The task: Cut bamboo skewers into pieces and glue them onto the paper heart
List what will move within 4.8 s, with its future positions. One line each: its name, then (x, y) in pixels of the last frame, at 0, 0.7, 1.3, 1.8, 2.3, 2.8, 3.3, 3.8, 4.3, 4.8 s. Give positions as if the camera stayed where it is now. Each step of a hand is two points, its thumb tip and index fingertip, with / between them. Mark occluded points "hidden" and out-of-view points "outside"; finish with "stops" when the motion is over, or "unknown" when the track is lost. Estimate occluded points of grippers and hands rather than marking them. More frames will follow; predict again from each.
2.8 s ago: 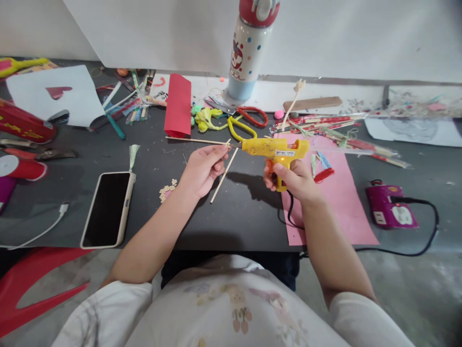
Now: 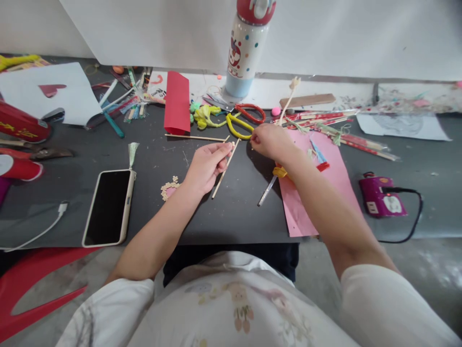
small cluster of glued bamboo bits: (232, 144) (239, 149) (239, 150) (241, 151) stops
tiny cut bamboo piece: (252, 147) (243, 148) (242, 150) (244, 151) (244, 155) hidden hidden hidden hidden hidden
left hand: (236, 145)/(234, 150) (242, 151)/(240, 156) (244, 150)/(239, 155) (245, 152)/(240, 156) (249, 155)/(241, 160) (247, 155)/(240, 160) (246, 154)/(241, 156) (244, 154)/(243, 151) stops
right hand: (256, 141)/(254, 142) (247, 148)/(245, 150) (244, 151)/(245, 152) (246, 153)/(245, 151) (246, 155)/(246, 156) stops

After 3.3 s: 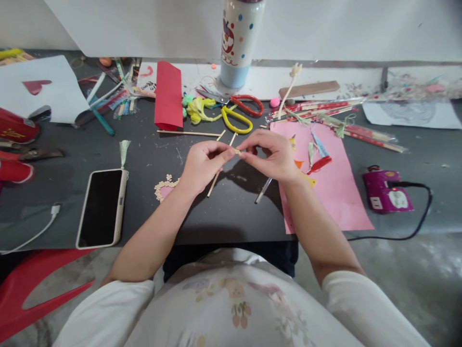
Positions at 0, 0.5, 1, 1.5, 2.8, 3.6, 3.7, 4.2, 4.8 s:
yellow hot glue gun: (296, 163) (296, 163) (296, 163) (296, 163) (296, 163) (285, 160) (285, 159) (309, 143) (287, 141)
small cluster of glued bamboo bits: (237, 151) (238, 148) (237, 149) (238, 150) (235, 151) (234, 147) (234, 147) (232, 146) (229, 142)
left hand: (239, 150)/(235, 152) (237, 151)/(237, 147) (236, 151)/(236, 148) (235, 152)/(235, 150) (237, 148)/(234, 152) (239, 149)/(236, 151) (238, 149)/(236, 151) (236, 147)/(234, 149) (233, 142)/(230, 148)
right hand: (240, 156)/(239, 152) (241, 154)/(239, 149) (239, 154)/(239, 150) (239, 156)/(239, 151) (239, 155)/(235, 151) (284, 174)/(298, 168) (284, 173)/(296, 167) (304, 156)/(298, 158) (282, 150)/(270, 158)

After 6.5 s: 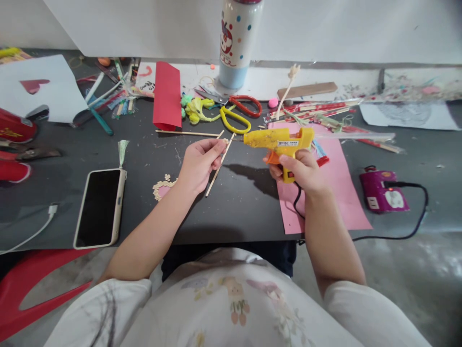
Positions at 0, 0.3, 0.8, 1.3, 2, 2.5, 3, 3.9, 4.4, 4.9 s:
yellow hot glue gun: (284, 145) (294, 151) (281, 168) (273, 169) stops
small cluster of glued bamboo bits: (227, 141) (225, 142) (226, 145) (230, 148) stops
tiny cut bamboo piece: hidden hidden hidden hidden hidden hidden (235, 136) (235, 148) stops
left hand: (231, 143)/(227, 147) (230, 143)/(226, 148) (230, 146)/(227, 149) (232, 149)/(229, 153) stops
right hand: (279, 156)/(269, 161) (286, 162)/(287, 155) (280, 152)/(280, 149) (241, 134)/(237, 135) (245, 135)/(243, 137) (237, 136)/(238, 139) (239, 136)/(237, 137) (237, 147)/(238, 148) stops

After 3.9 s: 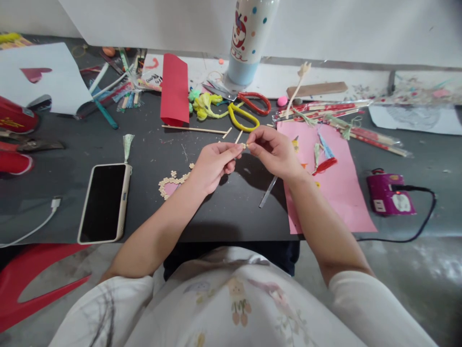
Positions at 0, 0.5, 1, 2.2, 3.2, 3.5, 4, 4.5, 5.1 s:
small cluster of glued bamboo bits: (243, 146) (243, 146) (243, 145) (253, 155) (248, 144) stops
left hand: (248, 145)/(243, 153) (249, 145)/(243, 152) (249, 144)/(242, 150) (246, 159)/(249, 153) (251, 144)/(244, 147) (251, 145)/(244, 148) (251, 149)/(249, 144) stops
right hand: (248, 145)/(248, 145) (247, 146)/(248, 147) (247, 147)/(249, 144) (257, 158)/(259, 157) (251, 148)/(251, 146) (249, 148)/(251, 148) (252, 150)/(253, 147) (257, 150)/(257, 144) (255, 151)/(256, 147)

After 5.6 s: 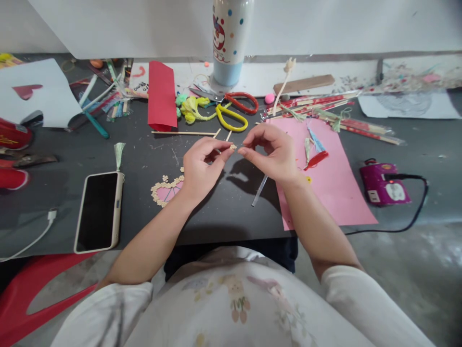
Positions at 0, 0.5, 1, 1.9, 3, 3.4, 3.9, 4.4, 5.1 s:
small cluster of glued bamboo bits: (233, 147) (231, 148) (232, 151) (231, 150) (228, 147) (231, 149) (229, 149) (202, 125) (186, 119)
left hand: (234, 151)/(232, 146) (233, 151)/(231, 149) (231, 154)/(232, 152) (232, 153)/(231, 152) (231, 149)/(227, 147) (232, 152)/(229, 150) (231, 151)/(228, 149) (205, 126)/(202, 128) (188, 116)/(187, 121)
right hand: (240, 151)/(246, 146) (241, 145)/(242, 147) (235, 150)/(235, 151) (253, 133)/(255, 138) (236, 153)/(230, 143) (235, 152)/(229, 149) (246, 145)/(242, 147) (248, 145)/(250, 149) (237, 154)/(247, 157)

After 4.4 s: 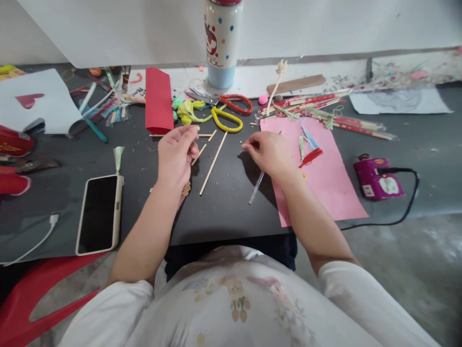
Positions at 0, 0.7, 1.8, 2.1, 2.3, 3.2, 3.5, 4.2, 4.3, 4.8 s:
small cluster of glued bamboo bits: (197, 127) (182, 122) (224, 147) (226, 149) (226, 150) (227, 152) stops
left hand: (199, 127)/(197, 130) (183, 119)/(182, 124) (227, 146)/(224, 151) (229, 147)/(225, 153) (228, 146)/(224, 153) (229, 149)/(226, 156) stops
right hand: (243, 145)/(245, 149) (232, 154)/(243, 157) (230, 154)/(225, 146) (230, 154)/(223, 148) (230, 152)/(225, 148) (231, 154)/(231, 156) stops

